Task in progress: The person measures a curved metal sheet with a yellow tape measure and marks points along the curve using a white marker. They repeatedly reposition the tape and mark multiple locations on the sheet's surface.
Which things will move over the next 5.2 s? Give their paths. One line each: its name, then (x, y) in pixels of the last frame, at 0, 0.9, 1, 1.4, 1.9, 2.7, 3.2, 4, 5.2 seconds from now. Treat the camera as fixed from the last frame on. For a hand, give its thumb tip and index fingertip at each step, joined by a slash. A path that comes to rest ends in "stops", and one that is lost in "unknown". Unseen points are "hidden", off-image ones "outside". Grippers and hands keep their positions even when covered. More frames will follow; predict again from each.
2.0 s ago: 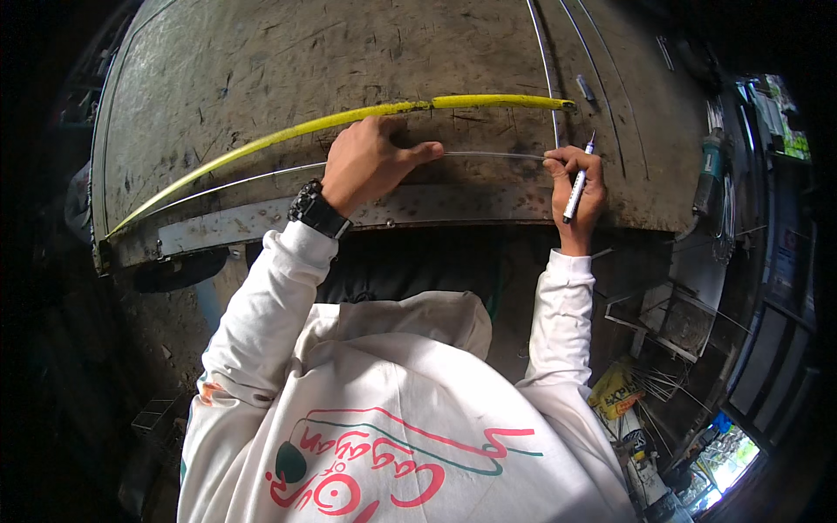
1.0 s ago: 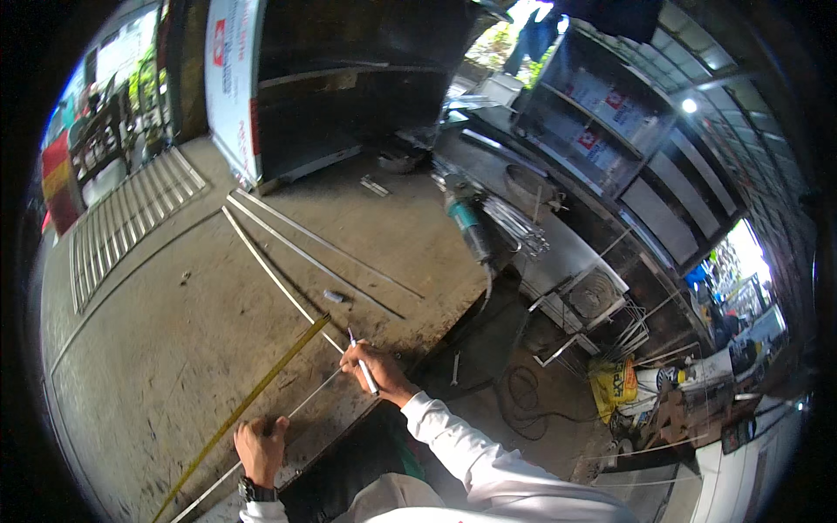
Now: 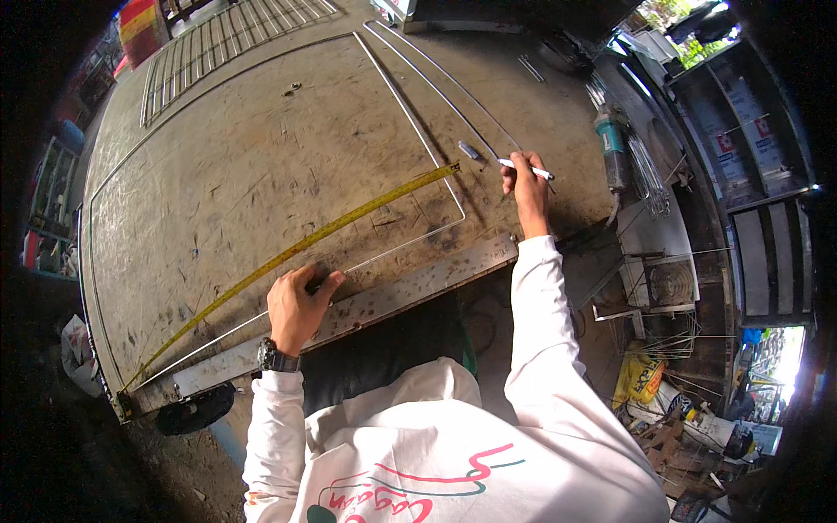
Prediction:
white marker: (526, 169) (450, 76) (440, 70) (467, 84) (450, 89) (481, 118) (499, 161) stops
marker cap: (468, 150) (468, 150) (468, 150) (468, 150) (430, 116) (469, 108) (503, 139) stops
bent metal rod frame: (353, 268) (344, 274) (341, 276) (344, 277) (344, 277) (348, 272) (367, 259) (376, 259) (268, 314)
left hand: (342, 275)/(314, 289) (333, 281)/(325, 279) (333, 283)/(324, 281) (334, 283)/(328, 280) (331, 283)/(326, 282) (333, 278)/(331, 275) (355, 264)/(330, 278) (363, 265)/(330, 284) (210, 347)/(202, 339)
right hand: (514, 152)/(513, 159) (426, 73)/(442, 87) (423, 69)/(437, 82) (448, 73)/(461, 89) (429, 80)/(452, 90) (464, 123)/(465, 109) (402, 245)/(406, 241) (401, 248)/(405, 248) (346, 274)/(393, 267)

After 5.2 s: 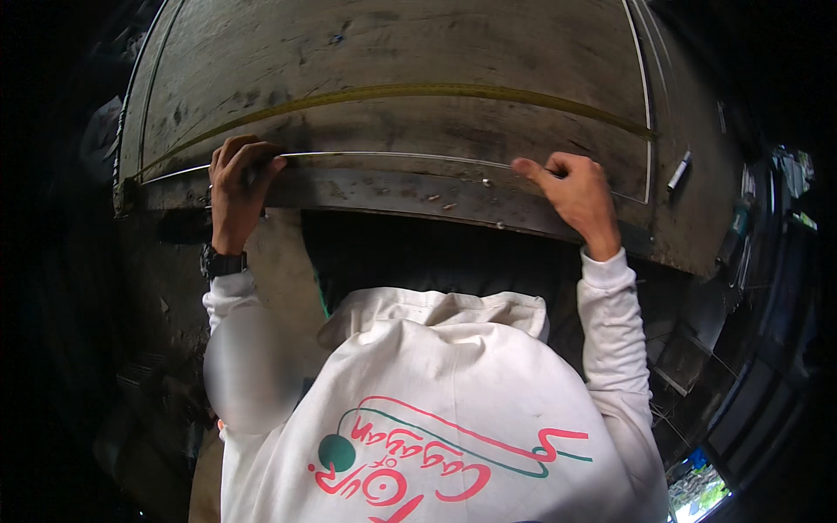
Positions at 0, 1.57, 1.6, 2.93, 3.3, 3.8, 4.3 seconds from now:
bent metal rod frame: (392, 154) (341, 161) (343, 164) (379, 161) (380, 155) (369, 153) (364, 153)
right hand: (513, 167)/(553, 191) (399, 167)/(415, 175) (400, 168)/(412, 177) (472, 172)/(482, 177) (450, 164)/(473, 170) (430, 158)/(452, 168) (420, 164)/(461, 179)

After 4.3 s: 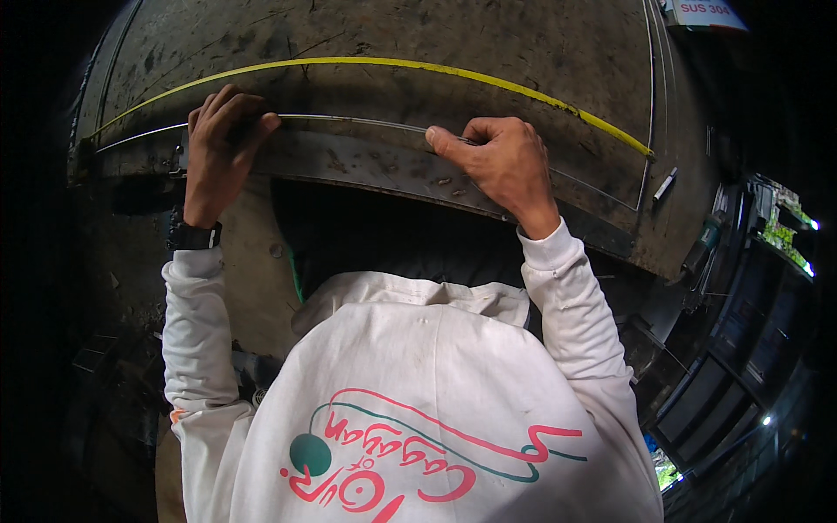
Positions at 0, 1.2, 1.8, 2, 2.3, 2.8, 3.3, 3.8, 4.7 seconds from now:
bent metal rod frame: (366, 120) (380, 124) (383, 126) (383, 123) (397, 131) (392, 128) (398, 123) (409, 116) (403, 142)
left hand: (274, 116)/(263, 108) (269, 118)/(258, 107) (270, 117)/(255, 108) (271, 117)/(255, 108) (267, 120)/(253, 110) (262, 118)/(249, 107) (258, 120)/(234, 98) (258, 111)/(242, 94) (256, 127)/(244, 111)
right hand: (428, 141)/(464, 162) (475, 145)/(480, 153) (467, 141)/(485, 162) (460, 141)/(489, 166) (508, 162)/(506, 163) (489, 159)/(500, 167) (463, 152)/(480, 154) (462, 146)/(474, 148) (501, 170)/(506, 170)

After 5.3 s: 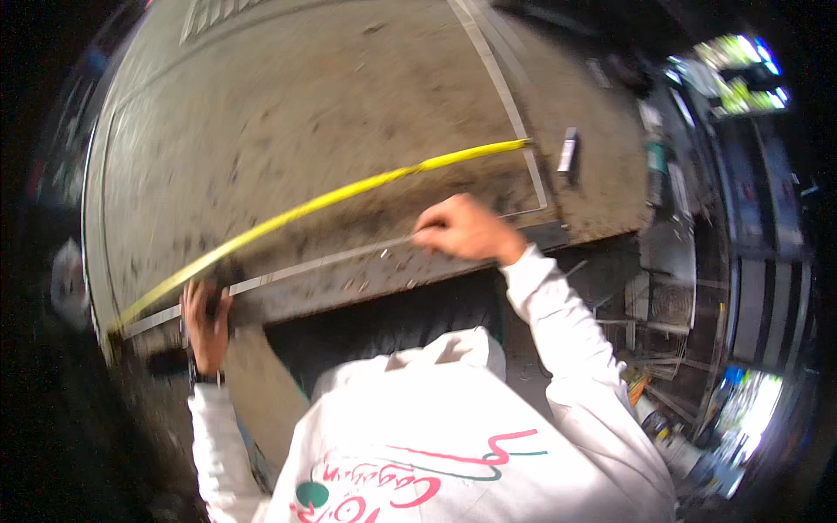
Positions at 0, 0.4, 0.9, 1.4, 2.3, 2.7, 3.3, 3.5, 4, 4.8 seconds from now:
bent metal rod frame: (320, 261) (308, 270) (310, 266) (310, 266) (324, 269) (333, 264) (330, 268) (344, 264) (336, 264) (326, 266)
left hand: (225, 296)/(212, 286) (226, 301)/(216, 297) (227, 298)/(215, 295) (227, 297)/(216, 292) (221, 307)/(214, 297) (170, 307)/(163, 294) (276, 293)/(272, 277) (276, 291)/(271, 280) (276, 290)/(271, 279) (274, 285)/(266, 277)
right hand: (418, 239)/(421, 236) (407, 241)/(417, 242) (382, 241)/(422, 247) (380, 250)/(426, 249) (498, 214)/(489, 207) (499, 152)/(492, 138) (427, 240)/(431, 234) (491, 246)/(471, 253) (500, 210)/(485, 234) (390, 246)/(410, 244)

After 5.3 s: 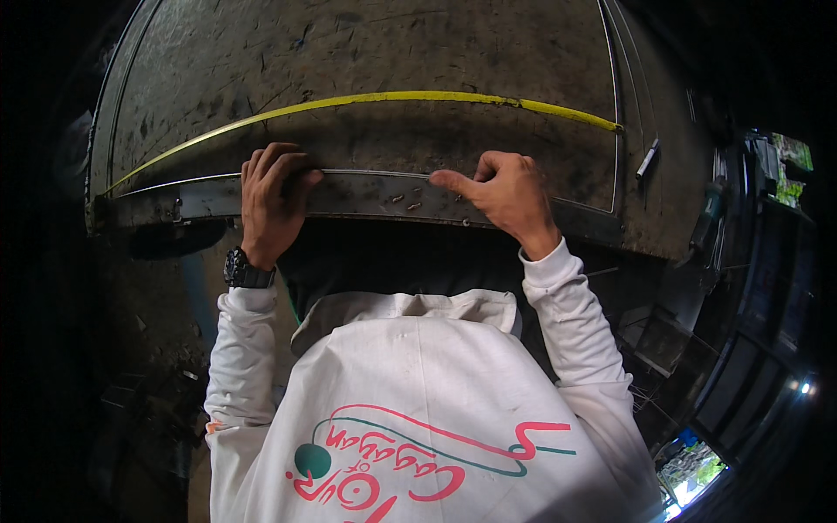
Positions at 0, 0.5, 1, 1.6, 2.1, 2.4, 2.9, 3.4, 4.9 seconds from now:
yellow tape measure: (366, 98) (366, 98) (324, 114) (323, 160) (329, 154) (330, 155) (335, 152) (335, 156) (365, 171)
bent metal rod frame: (373, 173) (374, 170) (318, 166) stops
left hand: (315, 173)/(308, 161) (307, 172)/(307, 158) (176, 161)/(167, 143) (194, 174)/(187, 168) (194, 170)/(188, 165) (198, 171)/(187, 165) (221, 170)/(218, 161) (224, 168)/(221, 160) (198, 184)/(194, 177)
right hand: (438, 178)/(483, 194) (528, 166)/(522, 159) (553, 128)/(557, 124) (565, 187)/(574, 188) (573, 185)/(580, 186) (573, 186)/(582, 188) (574, 186)/(581, 186) (573, 185)/(581, 183) (651, 160)/(650, 168)

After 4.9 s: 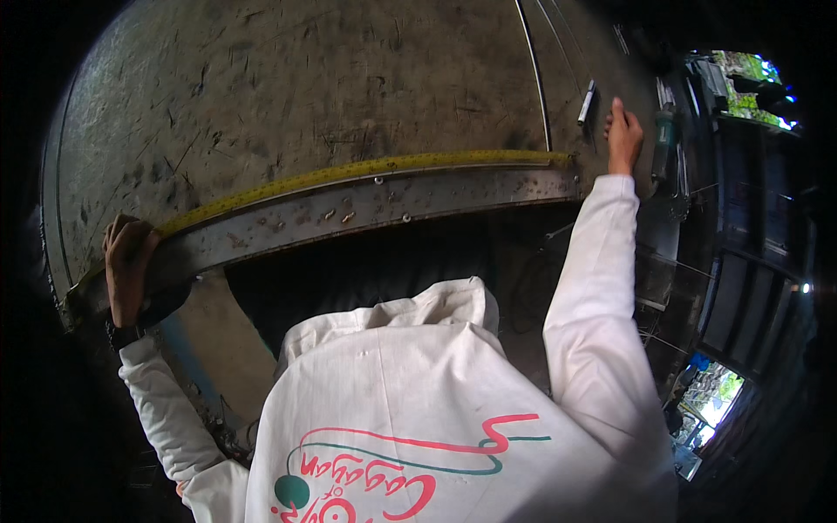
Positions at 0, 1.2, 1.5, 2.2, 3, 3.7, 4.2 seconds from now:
yellow tape measure: (314, 178) (381, 157) (339, 161) (299, 175) (248, 196) stops
white marker: (586, 105) (602, 153) (606, 152) (619, 117) (248, 199) (231, 228) (234, 227)
marker cap: (591, 86) (583, 131) (587, 130) (607, 101) (565, 96) stops
left hand: (146, 236)/(140, 231) (128, 239)/(124, 238) (130, 239)/(127, 237) (147, 237)/(140, 231) (158, 235)/(151, 227) stops
right hand: (607, 100)/(606, 108) (564, 150)/(565, 144) (575, 146)/(572, 135) (605, 110)/(616, 108) (320, 173)/(306, 146) (276, 219)/(283, 208) (274, 219)/(280, 208)

